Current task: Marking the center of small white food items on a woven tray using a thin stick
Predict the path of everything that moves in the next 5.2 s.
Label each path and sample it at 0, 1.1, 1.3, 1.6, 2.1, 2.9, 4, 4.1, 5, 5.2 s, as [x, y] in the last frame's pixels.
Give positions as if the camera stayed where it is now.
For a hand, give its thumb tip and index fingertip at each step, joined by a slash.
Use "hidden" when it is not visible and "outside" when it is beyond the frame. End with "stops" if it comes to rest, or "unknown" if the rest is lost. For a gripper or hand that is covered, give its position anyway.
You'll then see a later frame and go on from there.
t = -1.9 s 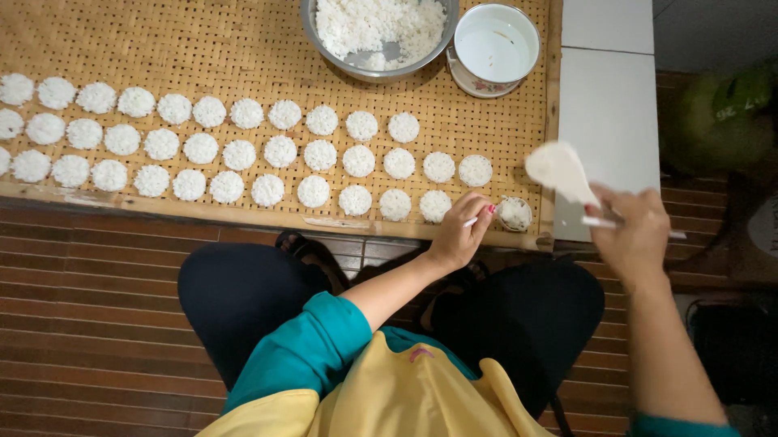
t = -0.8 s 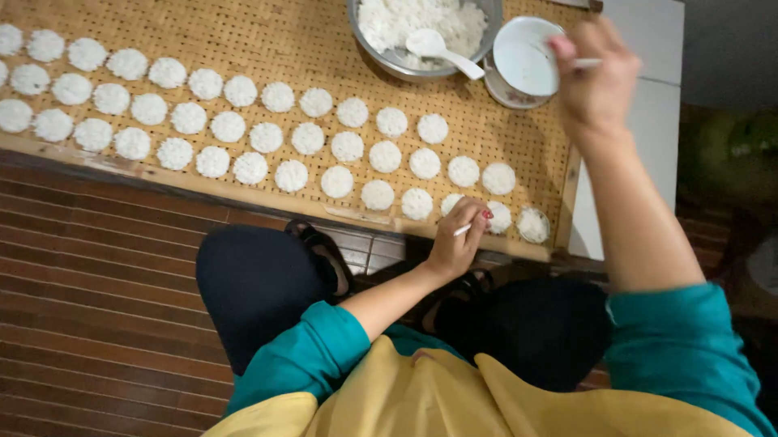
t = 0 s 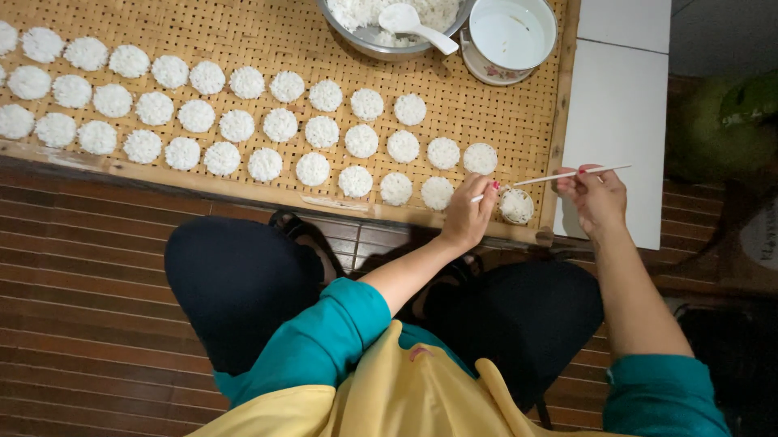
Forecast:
thin white stick: [571, 175] [577, 186] [586, 185] [569, 186] [578, 186] [586, 193] [581, 186] stops
thin white stick: [484, 195] [475, 211] [478, 212] [481, 213] [488, 206] [489, 222] stops
left hand: [493, 184]/[499, 191] [485, 202]/[489, 205] [485, 206]/[488, 208] [491, 203]/[493, 213] [499, 196]/[500, 201] [502, 214]/[502, 214] [492, 220]/[497, 223] stops
right hand: [585, 172]/[590, 169] [584, 185]/[586, 180] [603, 182]/[606, 177] [578, 184]/[581, 182] [584, 184]/[586, 182] [590, 191]/[592, 187] [597, 183]/[601, 182] [593, 181]/[597, 180] [595, 183]/[598, 182] [600, 184]/[603, 181]

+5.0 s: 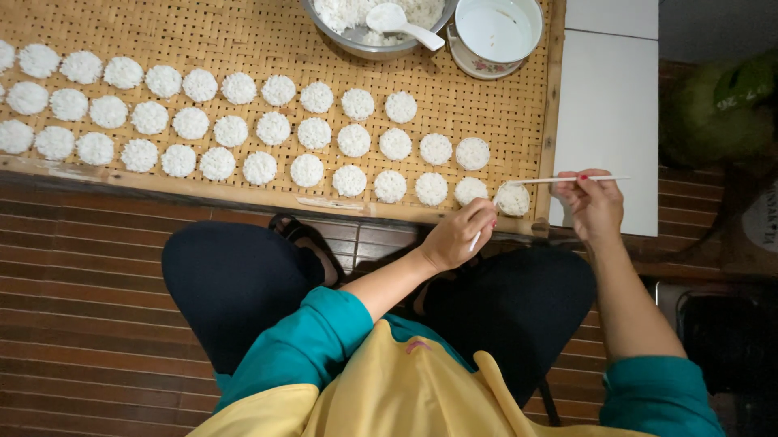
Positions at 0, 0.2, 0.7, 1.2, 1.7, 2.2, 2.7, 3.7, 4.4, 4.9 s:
thin white stick: [484, 226] [480, 223] [483, 222] [482, 221] [476, 218] [438, 216] [413, 221] [404, 225] [395, 228] [394, 226]
left hand: [491, 218]/[496, 219] [487, 218]/[493, 220] [488, 218]/[493, 220] [488, 216]/[490, 223] [482, 214]/[485, 221] [448, 202]/[457, 212] [403, 209]/[421, 220] [393, 213]/[413, 223] [383, 216]/[404, 226] [380, 214]/[402, 223]

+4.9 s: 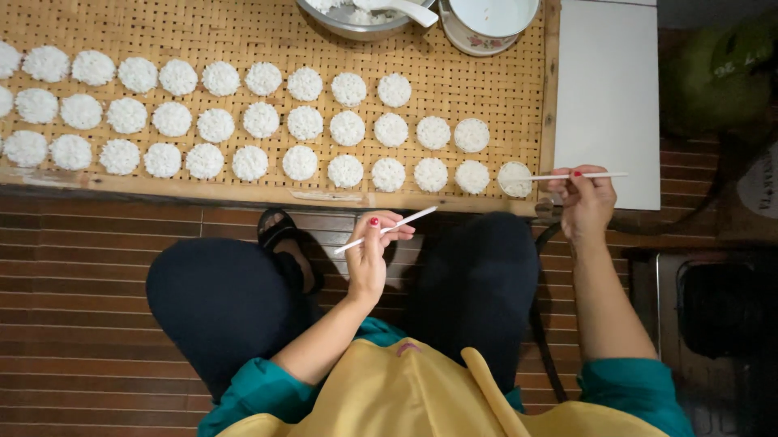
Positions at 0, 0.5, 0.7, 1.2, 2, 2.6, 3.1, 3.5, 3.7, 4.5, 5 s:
thin white stick: [569, 176] [577, 185] [569, 188] [582, 190] [584, 194] [579, 188] [569, 174] [574, 178] [568, 178] [577, 184] [573, 185]
right hand: [577, 171]/[582, 170] [589, 181]/[595, 179] [580, 184]/[586, 184] [598, 187]/[602, 187] [601, 190]/[604, 190] [596, 185]/[601, 185] [582, 169]/[588, 169] [590, 174]/[595, 174] [580, 173]/[586, 173] [580, 177]/[584, 179] [586, 178]/[589, 180]

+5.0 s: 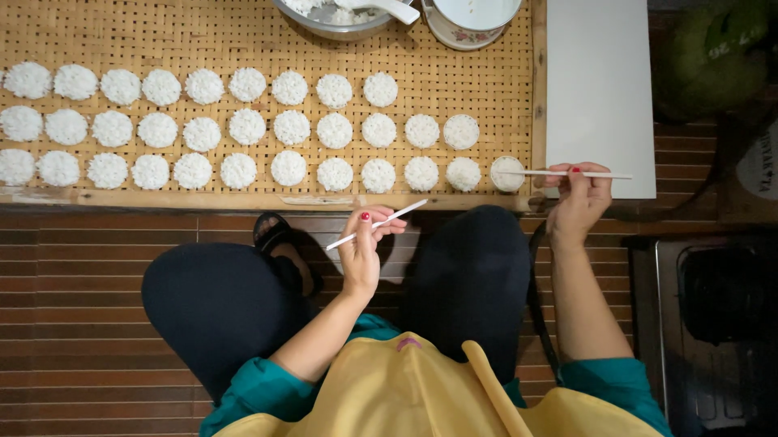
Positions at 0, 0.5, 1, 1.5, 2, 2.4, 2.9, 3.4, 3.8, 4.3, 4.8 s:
thin white stick: [566, 174] [565, 180] [578, 181] [589, 190] [589, 188] [578, 182] [566, 174] stops
right hand: [578, 166]/[582, 168] [578, 173]/[582, 173] [598, 173]/[604, 174] [602, 187]/[609, 182] [608, 182]/[612, 184] [596, 176]/[601, 178] [578, 168]/[583, 168] [586, 166]/[591, 167] stops

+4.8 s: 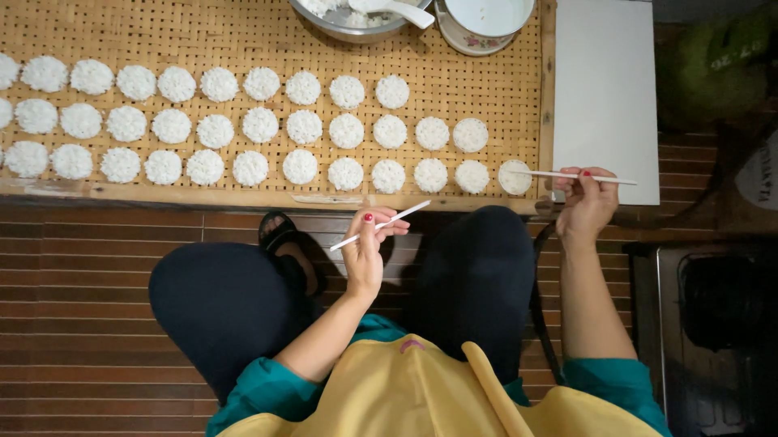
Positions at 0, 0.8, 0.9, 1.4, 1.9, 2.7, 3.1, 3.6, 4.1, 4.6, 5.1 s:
thin white stick: [574, 177] [571, 189] [568, 189] [581, 185] [583, 179] [582, 190] [581, 192] [577, 190] [582, 205] [580, 190] [562, 177]
thin white stick: [379, 226] [382, 225] [382, 226] [381, 227] [379, 228] [375, 229] [373, 231] [358, 236] [320, 244] [284, 272] [238, 249]
left hand: [364, 215]/[388, 222] [366, 215]/[391, 222] [366, 215]/[391, 222] [366, 215]/[390, 223] [362, 217]/[387, 224] [358, 219]/[384, 225] [354, 221]/[381, 227] [341, 224]/[368, 232] [308, 236]/[329, 237] [249, 240]/[285, 245] [193, 231]/[218, 220]
right hand: [589, 171]/[595, 171] [589, 183]/[593, 183] [584, 183]/[589, 183] [599, 180]/[604, 180] [602, 176]/[607, 177] [603, 184]/[606, 184] [596, 186]/[600, 186] [593, 186]/[596, 187] [591, 205]/[598, 199] [590, 190]/[577, 187] [528, 199]/[542, 182]

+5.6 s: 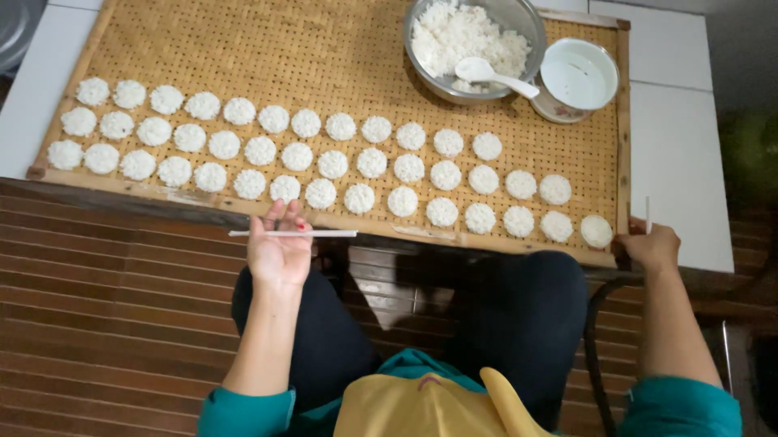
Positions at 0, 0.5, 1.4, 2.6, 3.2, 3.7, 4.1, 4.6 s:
thin white stick: [648, 218] [648, 219] [625, 236] [514, 153] [349, 209] [330, 229] [330, 226] [609, 237]
thin white stick: [293, 233] [346, 247] [296, 272] [271, 249] [291, 252] [297, 256] [293, 252] [276, 251]
left hand: [250, 220]/[276, 204] [334, 213]/[354, 223] [274, 241]/[295, 237] [248, 227]/[257, 225] [266, 230]/[277, 225] [274, 234]/[286, 231] [270, 229]/[283, 226] [260, 223]/[267, 229]
right hand: [617, 240]/[631, 226] [618, 241]/[633, 228] [616, 235]/[612, 234] [508, 177]/[524, 172] [346, 223]/[348, 193] [326, 233]/[327, 209] [326, 231]/[324, 209] [608, 216]/[608, 208]

